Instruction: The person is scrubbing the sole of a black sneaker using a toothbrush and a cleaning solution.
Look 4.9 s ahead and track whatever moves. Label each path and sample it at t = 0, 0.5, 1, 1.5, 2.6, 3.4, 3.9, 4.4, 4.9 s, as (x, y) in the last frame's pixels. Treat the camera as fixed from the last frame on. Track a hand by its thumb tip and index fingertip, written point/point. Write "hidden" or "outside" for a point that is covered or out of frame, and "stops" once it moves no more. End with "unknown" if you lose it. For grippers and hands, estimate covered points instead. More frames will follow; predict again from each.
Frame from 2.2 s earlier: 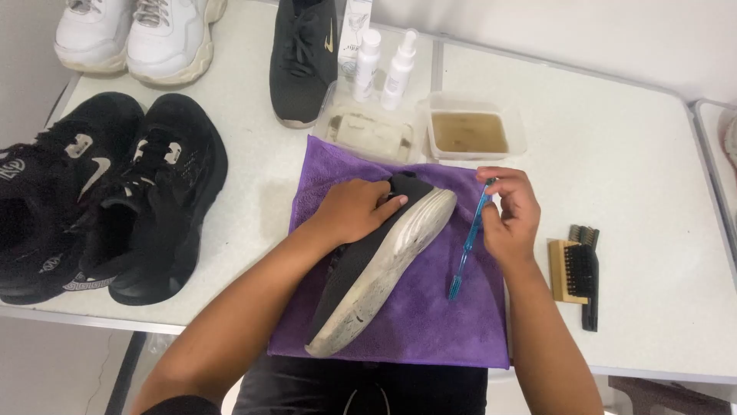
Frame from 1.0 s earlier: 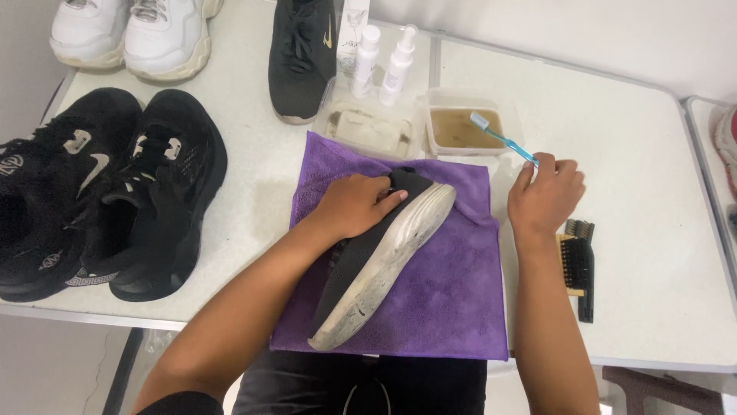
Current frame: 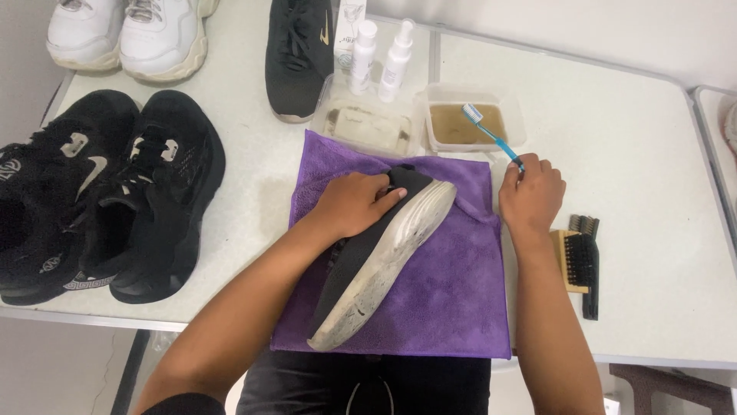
blue toothbrush: (497, 141) (481, 177) (461, 202) (456, 197) (461, 201) (451, 214) (452, 213) (460, 206) (461, 204)
right hand: (516, 168)/(518, 171) (503, 165)/(501, 190) (490, 174)/(497, 203) (477, 175)/(487, 192) (483, 170)/(490, 193) (475, 179)/(481, 200) (473, 179)/(476, 199) (481, 175)/(484, 197) (479, 175)/(483, 195)

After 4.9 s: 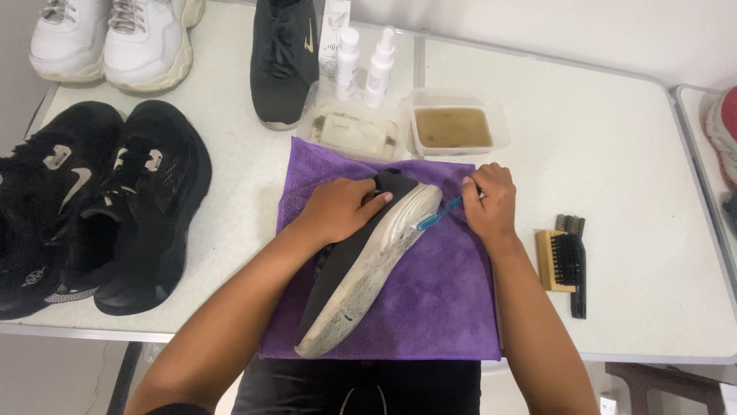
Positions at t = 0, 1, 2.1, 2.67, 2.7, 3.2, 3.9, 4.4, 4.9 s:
blue toothbrush: (450, 206) (447, 209) (441, 221) stops
right hand: (467, 177)/(472, 197) (459, 182)/(462, 200) (451, 185)/(452, 201) (449, 188)/(452, 201) stops

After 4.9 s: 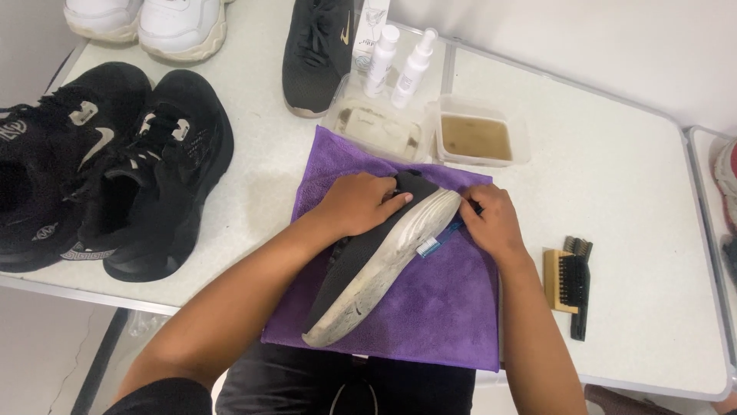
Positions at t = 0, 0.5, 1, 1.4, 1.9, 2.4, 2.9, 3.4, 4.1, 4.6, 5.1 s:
blue toothbrush: (449, 229) (447, 232) (467, 218) (463, 215) (441, 223) (454, 213) (466, 206) (458, 213) (473, 203) (443, 223) (437, 231)
right hand: (462, 198)/(462, 205) (460, 198)/(465, 210) (500, 184)/(502, 205) (505, 180)/(498, 203) (478, 183)/(475, 212) (489, 179)/(484, 204) (502, 177)/(496, 202) (497, 182)/(488, 206) (506, 180)/(496, 203) (479, 187)/(478, 206) (471, 191)/(467, 210)

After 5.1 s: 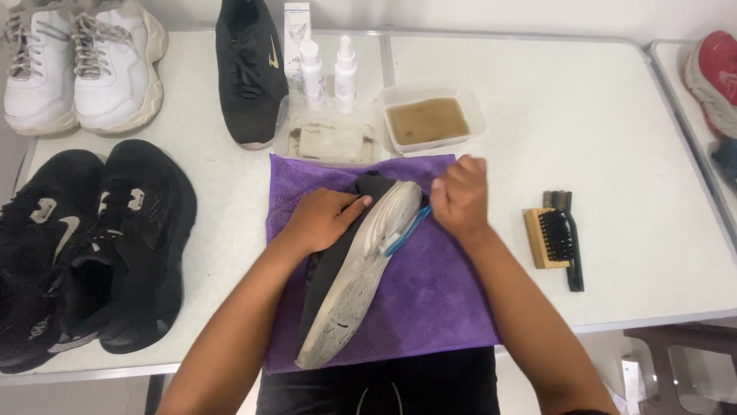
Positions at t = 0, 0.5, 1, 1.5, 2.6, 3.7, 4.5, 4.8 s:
blue toothbrush: (416, 222) (438, 200) (436, 204) (427, 217) (444, 192) (444, 193) (437, 202) (404, 239)
left hand: (366, 198)/(351, 227) (363, 195)/(355, 222) (361, 195)/(358, 220) (363, 197)/(355, 222) (367, 197)/(363, 215) (366, 197)/(363, 218) (365, 196)/(350, 226) (364, 194)/(350, 226)
right hand: (437, 175)/(441, 194) (467, 158)/(467, 177) (461, 164)/(466, 181) (449, 171)/(455, 188) (476, 156)/(474, 173) (478, 158)/(474, 180) (465, 160)/(468, 182) (425, 191)/(431, 209)

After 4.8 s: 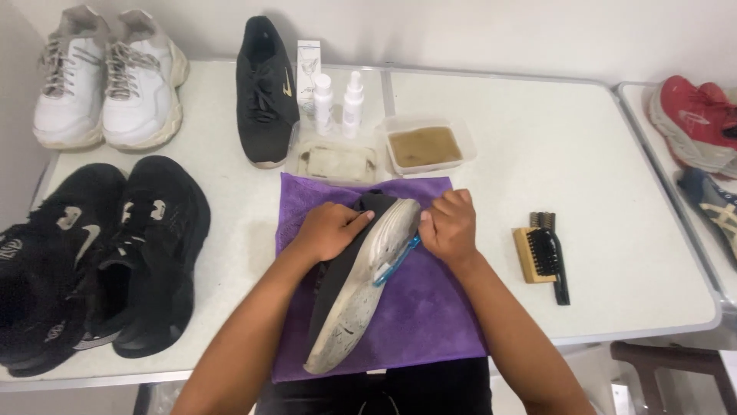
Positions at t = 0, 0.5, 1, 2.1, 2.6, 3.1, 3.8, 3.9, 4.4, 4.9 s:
blue toothbrush: (404, 252) (424, 229) (436, 222) (408, 250) (414, 231) (425, 222) (428, 223) (430, 224) (426, 252) (420, 229)
black sneaker with dirty white sole: (359, 278) (361, 275) (362, 276) (359, 276) (360, 277) (360, 278) (360, 277) (360, 276) (364, 301) (358, 277)
left hand: (368, 210)/(354, 239) (370, 211)/(356, 239) (371, 214)/(361, 238) (367, 212)/(352, 241) (366, 211)/(353, 242) (369, 213)/(354, 242) (368, 212)/(353, 241) (370, 210)/(354, 239) (372, 229)/(355, 260) (360, 210)/(349, 239)
right hand: (425, 207)/(429, 225) (451, 191)/(453, 211) (463, 186)/(463, 201) (434, 207)/(435, 227) (450, 192)/(452, 208) (455, 190)/(458, 204) (457, 191)/(457, 210) (458, 192)/(459, 210) (453, 218)/(452, 242) (445, 198)/(443, 223)

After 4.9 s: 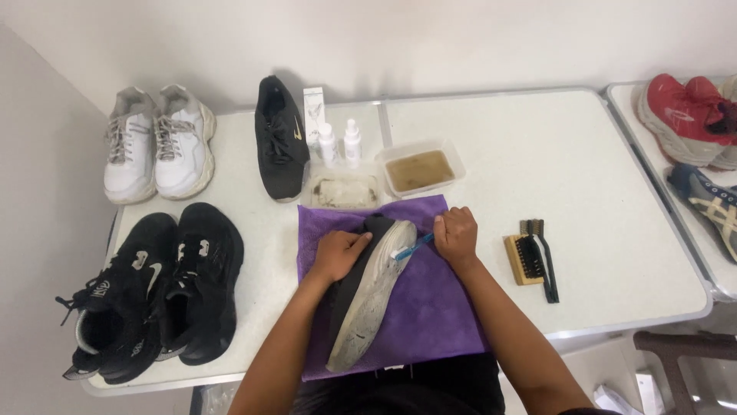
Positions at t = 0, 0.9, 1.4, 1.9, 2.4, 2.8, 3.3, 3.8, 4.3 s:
blue toothbrush: (420, 242) (421, 246) (426, 244) (414, 261) (416, 260) (414, 262) (419, 257) (426, 248) (417, 256)
right hand: (439, 214)/(441, 235) (441, 217)/(442, 236) (451, 216)/(451, 234) (432, 228)/(436, 243) (435, 226)/(440, 241) (432, 229)/(439, 243) (440, 225)/(444, 240) (452, 216)/(453, 233) (437, 220)/(443, 229)

